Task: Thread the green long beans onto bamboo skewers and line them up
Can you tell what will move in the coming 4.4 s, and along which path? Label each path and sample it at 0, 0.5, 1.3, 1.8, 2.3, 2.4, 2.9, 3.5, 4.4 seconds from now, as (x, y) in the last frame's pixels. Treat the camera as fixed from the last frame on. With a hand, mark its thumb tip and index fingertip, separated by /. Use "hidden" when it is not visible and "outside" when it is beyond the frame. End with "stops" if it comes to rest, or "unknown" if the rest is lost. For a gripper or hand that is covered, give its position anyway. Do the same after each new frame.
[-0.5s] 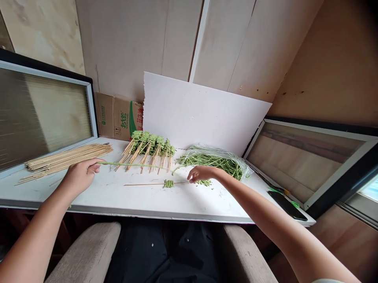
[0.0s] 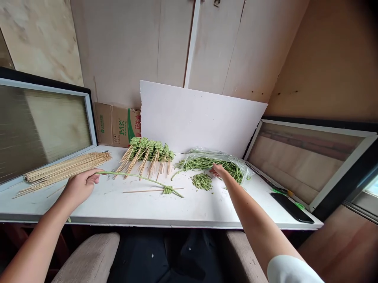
long green bean: (129, 175) (128, 173) (135, 164) (146, 190) (133, 188) (133, 190) (133, 196) (129, 203) (131, 200)
left hand: (97, 174)/(103, 173) (98, 175)/(103, 174) (102, 162)/(114, 159) (119, 181)/(128, 179) (185, 187)/(186, 184) (185, 186)/(185, 191) (180, 187)/(180, 186) (171, 190)/(179, 195) (174, 186)/(178, 188)

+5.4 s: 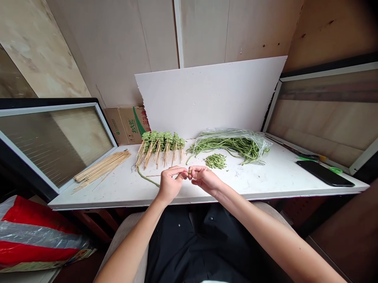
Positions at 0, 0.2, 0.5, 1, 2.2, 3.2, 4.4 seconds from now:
left hand: (188, 170)/(190, 175) (188, 169)/(189, 173) (184, 166)/(185, 166) (188, 170)/(183, 167) (191, 175)/(189, 173) (191, 176)/(190, 178) (189, 175)/(186, 166)
right hand: (192, 178)/(194, 176) (193, 174)/(196, 173) (211, 150)/(212, 149) (219, 154)/(220, 155) (189, 174)/(190, 172) (189, 176)/(190, 175) (195, 167)/(193, 169)

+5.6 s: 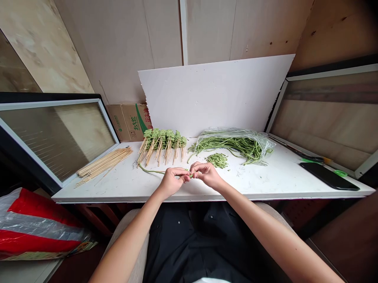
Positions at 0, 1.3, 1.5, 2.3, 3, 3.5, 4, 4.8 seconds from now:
long green bean: (156, 171) (153, 178) (151, 178) (146, 181) (147, 181) (147, 178) (148, 175) (148, 175)
left hand: (191, 175)/(191, 179) (190, 173)/(190, 182) (190, 174)/(189, 183) (182, 174)/(189, 171) (187, 175)/(187, 164) (187, 176)/(186, 176) (184, 177)/(188, 179) (185, 177)/(190, 181)
right hand: (191, 175)/(191, 175) (191, 169)/(192, 173) (192, 172)/(192, 174) (197, 172)/(199, 174) (188, 177)/(185, 172) (187, 175)/(187, 174) (186, 175)/(188, 176) (189, 176)/(191, 176)

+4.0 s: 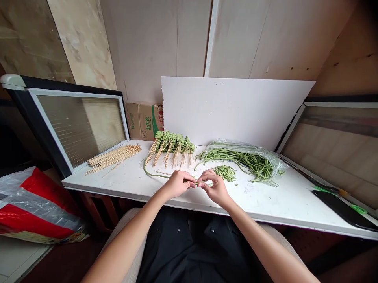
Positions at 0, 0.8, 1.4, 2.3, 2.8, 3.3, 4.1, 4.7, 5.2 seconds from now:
long green bean: (158, 175) (159, 175) (155, 178) (150, 180) (150, 182) (150, 181) (153, 184) (151, 188) (151, 188)
left hand: (193, 184)/(197, 186) (194, 185)/(199, 189) (196, 188)/(198, 193) (187, 176)/(189, 177) (190, 176)/(192, 175) (191, 178)/(193, 177) (197, 186)/(194, 185) (199, 181)/(194, 188) (200, 183)/(198, 186)
right hand: (196, 182)/(197, 184) (199, 183)/(201, 184) (198, 183)/(201, 186) (209, 174)/(204, 178) (207, 180)/(205, 183) (210, 179)/(205, 183) (197, 182)/(194, 182) (198, 182)/(195, 182) (200, 180)/(195, 181)

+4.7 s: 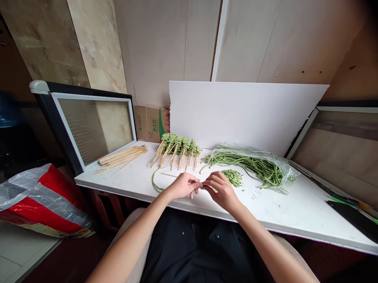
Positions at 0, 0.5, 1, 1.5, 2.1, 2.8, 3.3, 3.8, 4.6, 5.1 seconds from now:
left hand: (205, 184)/(199, 192) (206, 187)/(203, 189) (205, 186)/(202, 193) (208, 184)/(205, 184) (206, 186)/(207, 189) (206, 186)/(205, 183) (206, 185)/(209, 188) (205, 185)/(208, 189) (206, 186)/(206, 190) (202, 179)/(200, 184)
right hand: (204, 186)/(200, 185) (206, 184)/(201, 184) (205, 183)/(204, 187) (213, 183)/(204, 182) (208, 181)/(207, 186) (210, 180)/(204, 181) (212, 181)/(205, 183) (207, 181)/(207, 185) (211, 183)/(205, 184) (218, 174)/(217, 176)

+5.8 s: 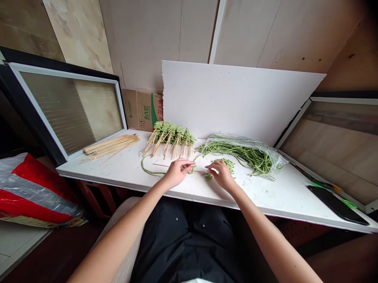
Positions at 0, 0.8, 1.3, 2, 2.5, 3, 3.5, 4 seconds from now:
long green bean: (150, 172) (155, 173) (157, 175) (155, 176) (150, 176) (150, 176) (155, 176) (157, 175)
left hand: (192, 167)/(195, 163) (201, 174)/(199, 176) (199, 174)/(199, 180) (198, 168)/(197, 173) (193, 166)/(193, 169) (192, 169)/(194, 168) (197, 175)/(198, 163) (197, 175)/(195, 174)
right hand: (207, 169)/(204, 168) (202, 171)/(198, 172) (202, 170)/(200, 174) (213, 161)/(212, 163) (210, 164)/(208, 162) (207, 170)/(205, 171) (197, 175)/(194, 167) (200, 172)/(198, 172)

